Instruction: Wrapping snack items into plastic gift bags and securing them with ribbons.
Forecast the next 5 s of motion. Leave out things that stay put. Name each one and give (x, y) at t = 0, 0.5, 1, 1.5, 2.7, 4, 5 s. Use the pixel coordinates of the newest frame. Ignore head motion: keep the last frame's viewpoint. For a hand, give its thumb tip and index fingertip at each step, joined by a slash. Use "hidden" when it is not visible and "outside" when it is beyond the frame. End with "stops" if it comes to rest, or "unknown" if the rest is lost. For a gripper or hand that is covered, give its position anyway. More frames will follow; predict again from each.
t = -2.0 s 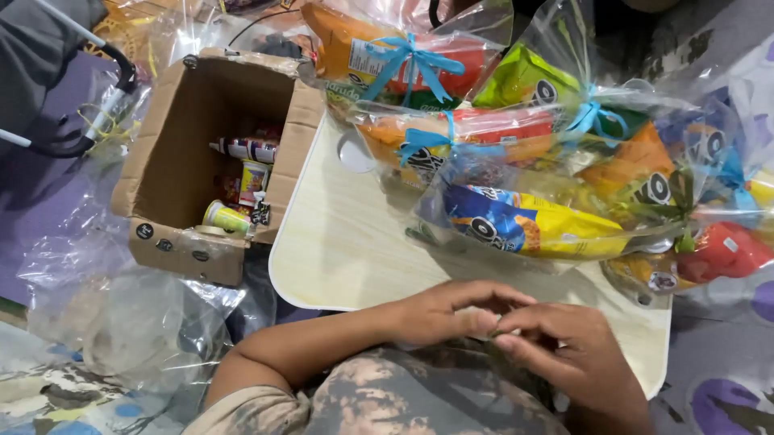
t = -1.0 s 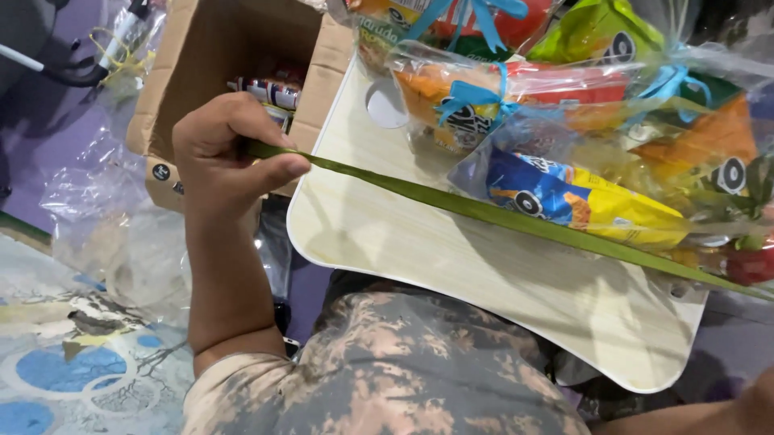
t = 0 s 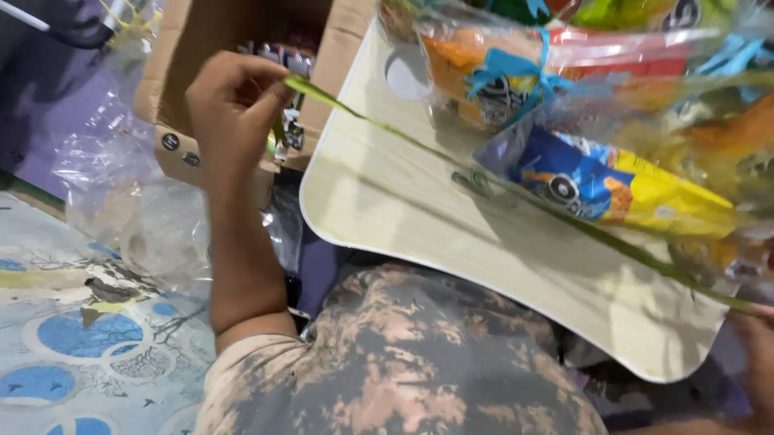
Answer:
olive green ribbon: (508, 188) (485, 234) (490, 230) (489, 235) (492, 235) (512, 245) (556, 233)
left hand: (297, 79)/(287, 72) (315, 155)/(301, 153) (438, 216)/(449, 200) (454, 209)/(441, 214) (324, 140)/(315, 136) (316, 131)/(311, 119) (522, 172)/(534, 108)
right hand: (739, 312)/(737, 308) (656, 320)/(664, 323) (536, 272)/(531, 260) (551, 261)/(540, 250) (677, 323)/(674, 343) (707, 333)/(701, 348) outside

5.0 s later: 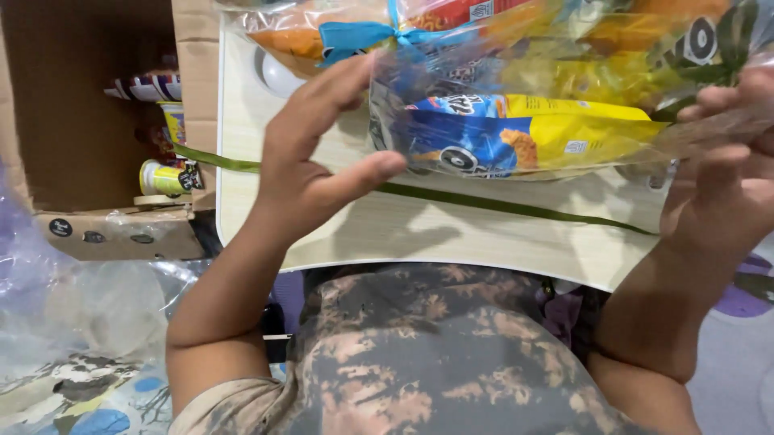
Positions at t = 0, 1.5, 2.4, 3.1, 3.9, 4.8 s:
clear gift bag with blue and yellow snack pack: (526, 127) (506, 117) (506, 122) (506, 135) (498, 138) (495, 134)
left hand: (396, 154)/(378, 78) (421, 79)/(411, 4) (400, 134)/(396, 92) (365, 122)/(382, 131) (352, 112)/(385, 129) (348, 115)/(386, 124)
right hand: (729, 148)/(741, 88) (732, 143)/(729, 146) (635, 157)/(645, 113) (644, 166)/(627, 142) (627, 140)/(618, 158) (624, 141)/(617, 152)

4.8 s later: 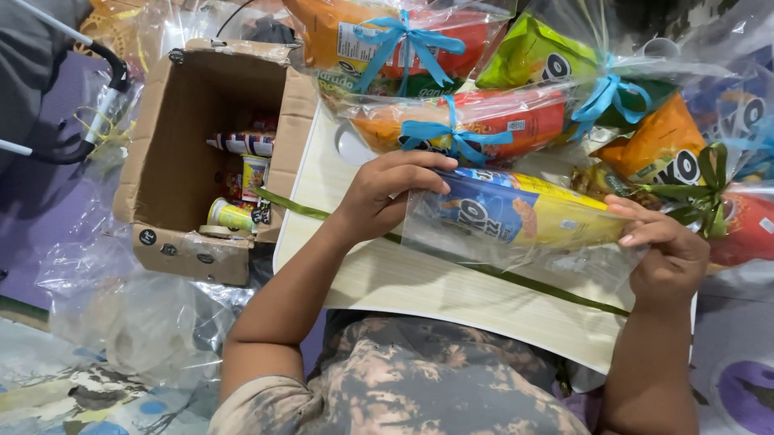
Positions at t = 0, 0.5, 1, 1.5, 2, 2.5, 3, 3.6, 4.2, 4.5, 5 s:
left hand: (414, 180)/(444, 190) (423, 181)/(442, 189) (419, 180)/(443, 189) (423, 183)/(444, 190) (441, 203)/(444, 168) (426, 183)/(439, 190) (423, 179)/(436, 194) (416, 176)/(438, 188) (432, 206)/(438, 188) stops
right hand: (630, 233)/(624, 241) (626, 230)/(624, 241) (625, 231)/(624, 242) (628, 234)/(625, 240) (632, 237)/(622, 241) (635, 247)/(634, 232) (638, 247)/(630, 241) (635, 241)/(622, 239) (636, 254)/(627, 234) (632, 248)/(629, 234) (630, 247)/(628, 232)

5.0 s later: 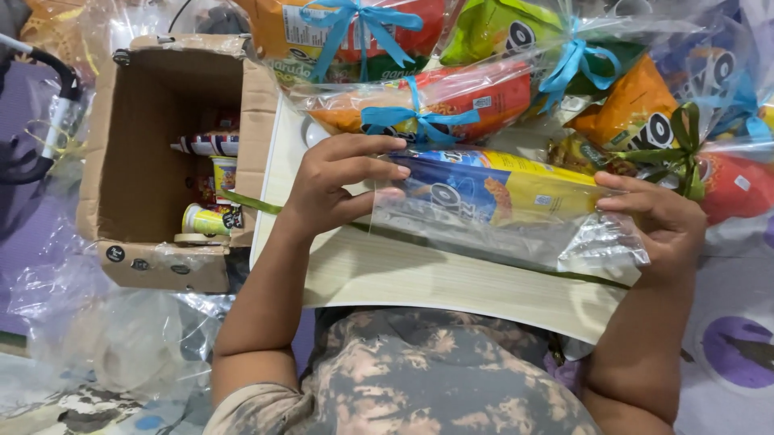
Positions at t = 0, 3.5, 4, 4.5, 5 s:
clear gift bag with blue and yellow snack pack: (496, 191) (468, 213) (466, 216) (508, 188) (495, 194)

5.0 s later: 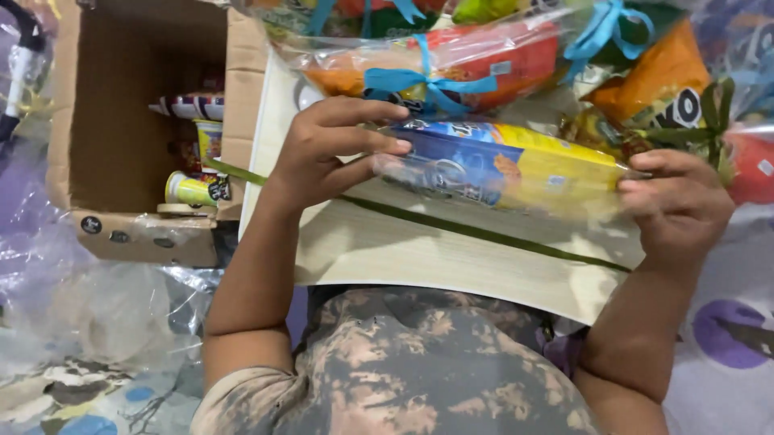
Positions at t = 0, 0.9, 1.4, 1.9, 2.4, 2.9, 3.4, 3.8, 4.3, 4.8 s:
left hand: (397, 162)/(405, 148) (416, 141)/(395, 152) (411, 127)/(397, 139) (414, 130)/(389, 115) (409, 126)/(411, 120) (378, 121)/(406, 129) (390, 130)/(409, 140) (389, 128)/(404, 143) (400, 154)/(408, 140) (402, 152)/(404, 142)
right hand: (629, 191)/(632, 188) (642, 180)/(644, 190) (634, 162)/(648, 180) (630, 162)/(649, 174) (618, 162)/(621, 151) (623, 163)/(639, 156) (624, 177)/(635, 171) (618, 166)/(623, 164) (614, 180)/(617, 169) (636, 177)/(624, 174)

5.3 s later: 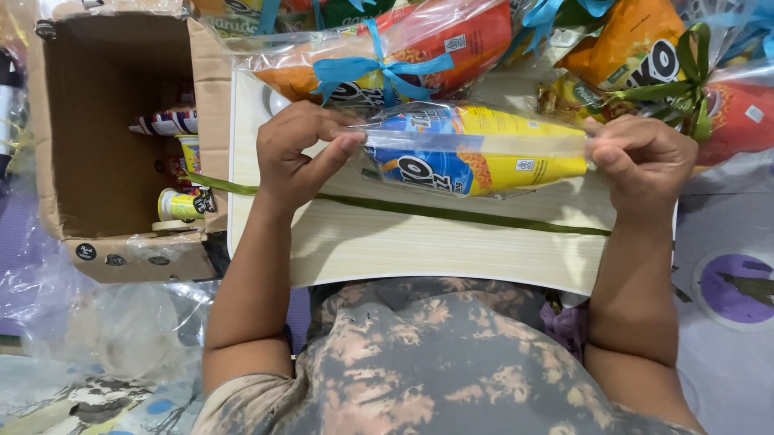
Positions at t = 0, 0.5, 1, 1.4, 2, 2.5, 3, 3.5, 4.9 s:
left hand: (359, 136)/(356, 145) (367, 135)/(347, 145) (370, 138)/(375, 125) (369, 137)/(373, 127) (368, 137)/(370, 128) (366, 136)/(370, 116) (352, 135)/(364, 135) (353, 137)/(367, 142) (360, 145)/(345, 155)
right hand: (599, 151)/(606, 147) (592, 152)/(606, 153) (584, 155)/(601, 143) (583, 152)/(621, 125) (580, 148)/(587, 137) (585, 143)/(609, 93) (591, 149)/(601, 138) (590, 146)/(589, 141) (593, 151)/(601, 154)

